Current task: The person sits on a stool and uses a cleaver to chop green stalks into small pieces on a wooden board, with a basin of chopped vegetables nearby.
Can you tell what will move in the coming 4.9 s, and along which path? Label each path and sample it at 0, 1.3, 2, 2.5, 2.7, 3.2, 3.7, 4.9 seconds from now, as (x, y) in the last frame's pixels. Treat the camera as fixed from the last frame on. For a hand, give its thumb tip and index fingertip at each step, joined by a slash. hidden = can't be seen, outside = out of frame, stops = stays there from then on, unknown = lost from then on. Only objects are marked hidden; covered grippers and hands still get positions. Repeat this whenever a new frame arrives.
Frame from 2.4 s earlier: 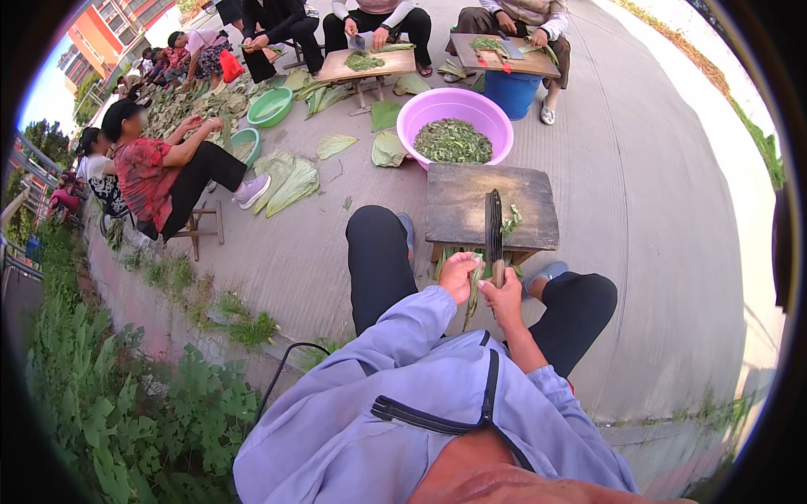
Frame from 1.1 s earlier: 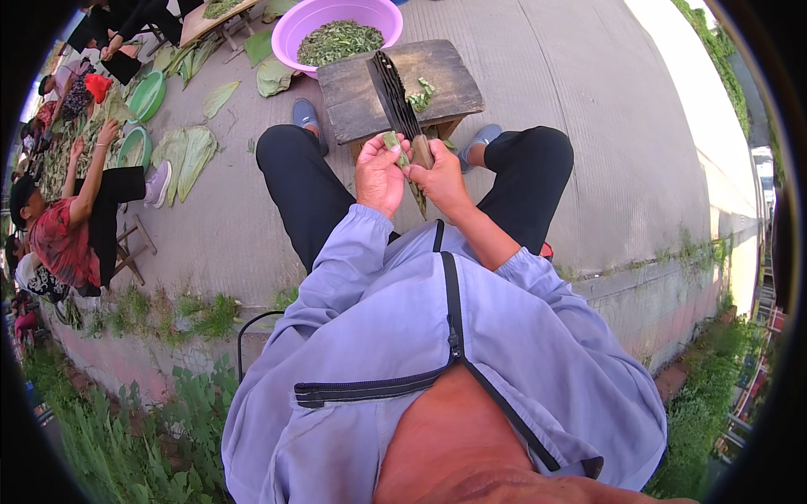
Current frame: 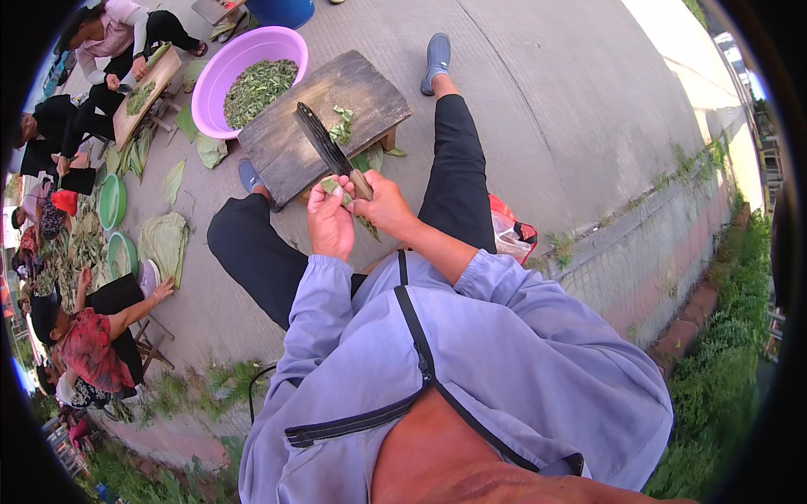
dark cleaver with wooden handle: (330, 150) (312, 154) (333, 156) (345, 160) (351, 160) (357, 154) (342, 156) (323, 164)
bunch of green stalks: (348, 203) (328, 200) (297, 175) (301, 163) (309, 162) (315, 156) (318, 159) (287, 196)
left hand: (336, 191)/(331, 179) (322, 185)/(320, 178) (302, 170)/(304, 168) (303, 160)/(303, 163) (313, 159)/(311, 162) (320, 155)/(313, 154) (320, 157)/(315, 153) (312, 164)/(312, 156)
right hand: (347, 207)/(360, 193) (335, 206)/(343, 195) (356, 204)/(364, 196) (369, 204)/(378, 197) (375, 203)/(384, 198) (378, 196)/(387, 191) (364, 187)/(377, 190) (355, 194)/(369, 194)

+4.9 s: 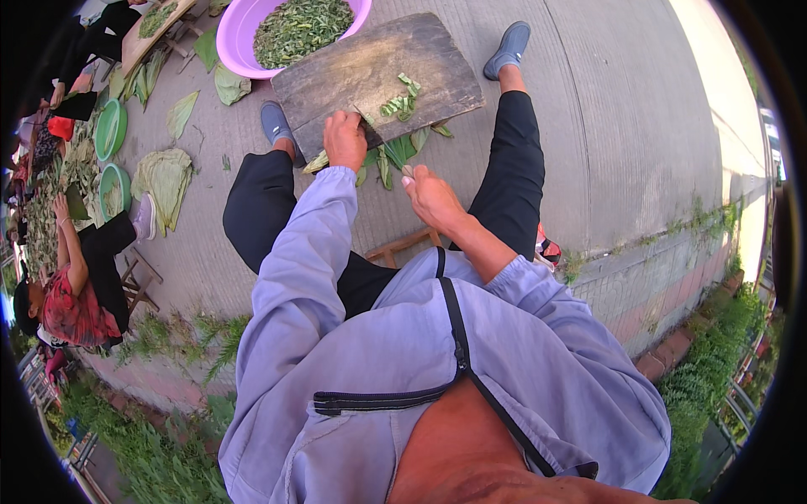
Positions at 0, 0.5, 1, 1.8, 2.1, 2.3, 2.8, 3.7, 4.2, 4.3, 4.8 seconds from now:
dark cleaver with wooden handle: (375, 136) (375, 135) (375, 134) (386, 114) (376, 120) (379, 127) (374, 126) (363, 117) (389, 109) (388, 110) (387, 118)
right hand: (406, 179)/(419, 181) (410, 177)/(422, 179) (409, 172)/(422, 172) (408, 147)/(421, 151) (406, 157)/(419, 158) (409, 164)/(421, 165) (405, 164)/(418, 166) (388, 145)/(400, 147) (410, 143)/(421, 145) unknown

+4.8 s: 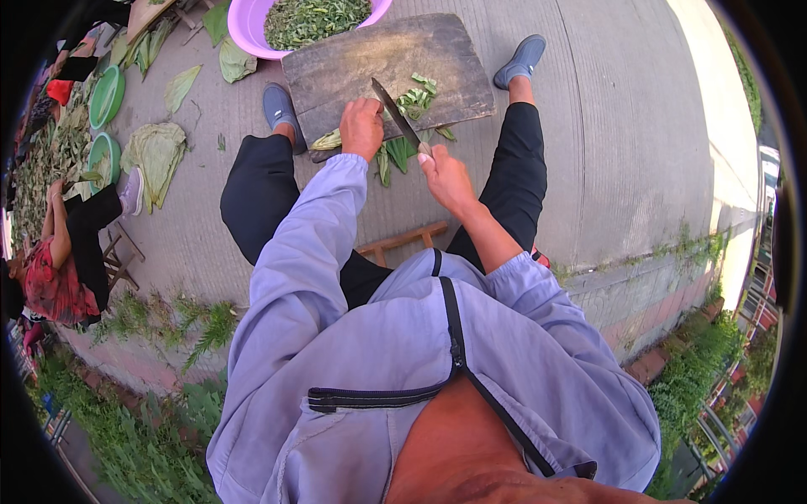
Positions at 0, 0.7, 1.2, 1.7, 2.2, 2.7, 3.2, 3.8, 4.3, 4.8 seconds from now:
dark cleaver with wooden handle: (397, 115) (389, 112) (380, 99) (391, 105) (395, 106) (389, 113) (382, 106) (391, 102) (390, 109) (386, 112)
right hand: (422, 157)/(433, 160) (412, 151)/(424, 155) (400, 137)/(411, 141) (411, 141)/(422, 146) (418, 146)/(429, 150) (414, 153)/(425, 157) (404, 140)/(416, 144) (412, 138)/(423, 143) (415, 149)/(427, 152) (411, 151)/(423, 154)

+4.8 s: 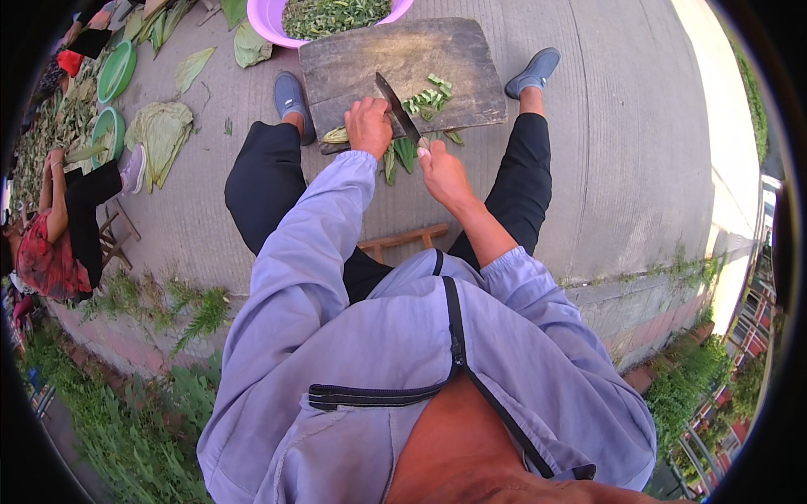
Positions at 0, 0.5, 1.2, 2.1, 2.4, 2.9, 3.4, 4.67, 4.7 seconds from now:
right hand: (421, 151)/(431, 155) (411, 140)/(422, 146) (424, 138)/(435, 143) (420, 148)/(431, 153) (416, 142)/(427, 147) (417, 132)/(429, 137) (423, 146)/(435, 150) (412, 134)/(423, 138) (413, 135)/(424, 140)

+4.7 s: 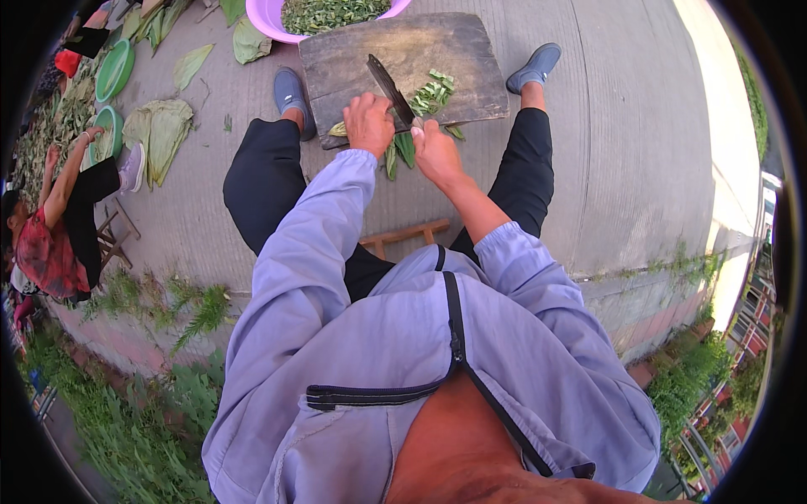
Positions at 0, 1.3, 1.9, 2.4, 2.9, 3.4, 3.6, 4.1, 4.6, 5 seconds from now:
right hand: (415, 130)/(425, 135) (414, 140)/(426, 144) (407, 131)/(419, 134) (426, 131)/(437, 135) (427, 140)/(440, 143) (423, 144)/(435, 148) (419, 142)/(432, 145) (406, 125)/(418, 129) (422, 132)/(435, 137) (425, 140)/(438, 143)

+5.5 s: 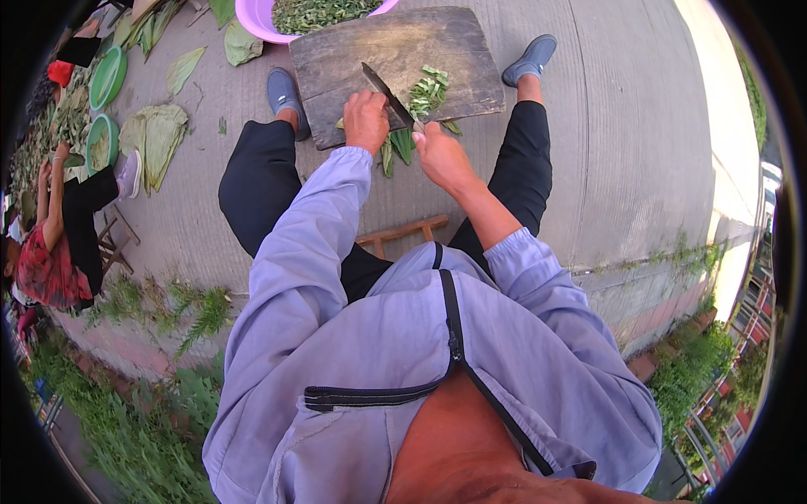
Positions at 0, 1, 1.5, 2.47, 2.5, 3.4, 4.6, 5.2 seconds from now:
bunch of green stalks: (340, 123) (384, 110) stops
right hand: (416, 136)/(429, 139) (414, 125)/(426, 129) (416, 140)/(430, 143) (419, 139)/(431, 142) (418, 139)/(431, 142) (409, 123)/(422, 126) (416, 135)/(429, 138) (401, 122)/(415, 125)

